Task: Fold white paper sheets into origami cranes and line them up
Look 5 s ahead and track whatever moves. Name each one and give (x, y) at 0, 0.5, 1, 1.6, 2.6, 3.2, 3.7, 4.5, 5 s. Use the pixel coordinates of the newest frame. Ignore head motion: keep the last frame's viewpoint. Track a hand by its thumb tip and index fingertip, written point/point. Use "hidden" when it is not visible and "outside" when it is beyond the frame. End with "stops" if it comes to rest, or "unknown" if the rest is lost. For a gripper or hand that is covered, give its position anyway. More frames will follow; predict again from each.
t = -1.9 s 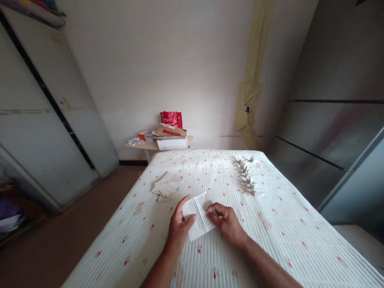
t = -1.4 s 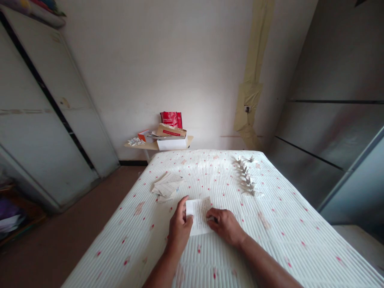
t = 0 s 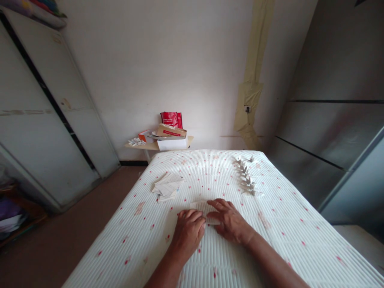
left hand: (202, 225)/(209, 224) (197, 215)/(199, 215) (191, 211)/(194, 200) (191, 208)/(195, 202) (194, 209)/(196, 210) (199, 215)/(196, 207) (199, 215)/(196, 208) (199, 215)/(195, 203) (196, 215)/(193, 201)
right hand: (217, 227)/(208, 219) (213, 209)/(215, 217) (214, 207)/(215, 210) (215, 206)/(215, 209) (214, 206)/(213, 207) (207, 214)/(213, 205) (218, 213)/(213, 205) (211, 211)/(207, 213) (212, 212)/(208, 213)

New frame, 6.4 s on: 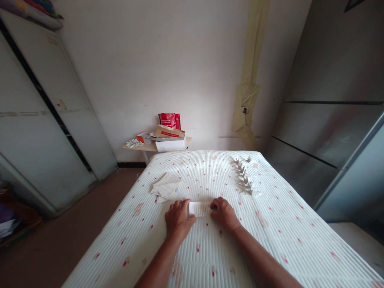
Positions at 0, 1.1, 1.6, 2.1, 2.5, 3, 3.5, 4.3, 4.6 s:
white printed paper sheet: (200, 209) (203, 215) (204, 216) (200, 220) (199, 208) (198, 211) (201, 210) (205, 209) (201, 213)
left hand: (191, 216)/(189, 201) (187, 229)/(198, 224) (185, 223)/(196, 225) (186, 214)/(190, 213) (193, 213)/(185, 195) (193, 209)/(194, 202) (197, 210)/(197, 203) (196, 213)/(197, 208) (194, 218)/(196, 206)
right hand: (216, 212)/(212, 210) (223, 225)/(212, 224) (225, 210)/(216, 199) (210, 214)/(207, 206) (210, 208)/(209, 198) (209, 208)/(208, 199) (207, 214)/(208, 211) (211, 208)/(209, 209) (208, 215)/(205, 212)

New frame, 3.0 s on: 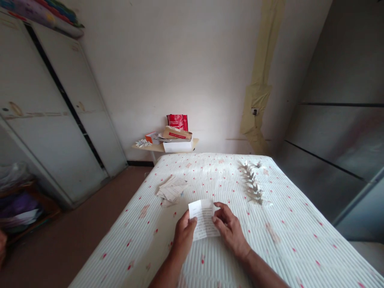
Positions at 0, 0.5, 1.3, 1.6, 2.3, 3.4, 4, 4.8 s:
left hand: (199, 216)/(200, 208) (203, 218)/(203, 210) (201, 221)/(203, 215) (199, 225)/(202, 213) (199, 221)/(200, 215) (201, 225)/(201, 234) (201, 227)/(204, 220) (201, 229)/(202, 231)
right hand: (216, 217)/(214, 207) (214, 222)/(214, 220) (218, 217)/(216, 218) (215, 225)/(211, 222) (217, 219)/(214, 218) (217, 226)/(214, 218) (220, 216)/(221, 219) (220, 224)/(222, 224)

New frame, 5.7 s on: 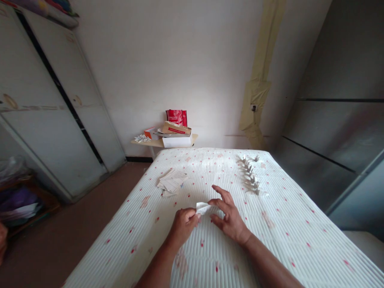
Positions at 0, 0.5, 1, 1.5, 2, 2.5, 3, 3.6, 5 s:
white printed paper sheet: (203, 208) (203, 211) (207, 216) (210, 215) (209, 216) (210, 220) (211, 212) (210, 213) (219, 224)
left hand: (199, 214)/(198, 225) (199, 217)/(197, 227) (200, 220)/(201, 228) (202, 220)/(203, 227) (200, 220)/(200, 228) (202, 222)/(204, 227) (203, 218)/(202, 227) (203, 219)/(200, 224) (202, 216)/(206, 218)
right hand: (216, 215)/(210, 207) (215, 216)/(205, 209) (215, 217)/(211, 223) (219, 219)/(210, 201) (220, 222)/(216, 222) (221, 225)/(216, 227) (221, 223)/(217, 223) (211, 216)/(209, 220) (218, 213)/(216, 221)

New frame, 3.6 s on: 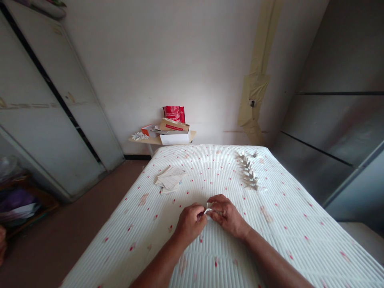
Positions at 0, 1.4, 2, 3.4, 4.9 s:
white printed paper sheet: (208, 210) (217, 220) (215, 218) (210, 215) (207, 211)
left hand: (201, 216)/(199, 221) (200, 213)/(205, 214) (205, 220)/(209, 199) (207, 216)/(209, 204) (197, 207)/(198, 208)
right hand: (210, 213)/(208, 216) (217, 210)/(215, 217) (215, 210)/(212, 209) (209, 208)/(209, 210) (213, 206)/(215, 195)

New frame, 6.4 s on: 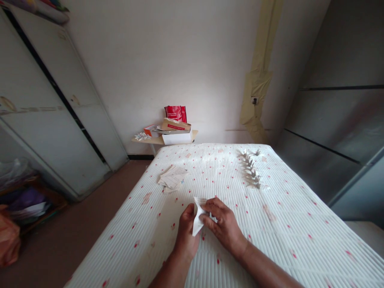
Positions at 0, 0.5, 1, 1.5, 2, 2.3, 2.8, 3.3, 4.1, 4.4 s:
white printed paper sheet: (199, 215) (198, 214) (200, 216) (204, 200) (208, 201) (207, 207) stops
left hand: (205, 214)/(205, 208) (203, 210)/(202, 209) (205, 211)/(205, 203) (203, 209)/(201, 202) (205, 210)/(205, 209) (206, 211)/(203, 217) (204, 209)/(204, 211) (205, 212)/(203, 218) (204, 211)/(202, 210) (204, 211)/(201, 214)
right hand: (204, 215)/(199, 209) (204, 218)/(199, 209) (203, 221)/(198, 218) (218, 200)/(216, 204) (216, 200)/(219, 203) (213, 205)/(212, 206) (214, 203)/(215, 207) (210, 207)/(212, 212) (213, 202)/(212, 205) (212, 203)/(211, 208)

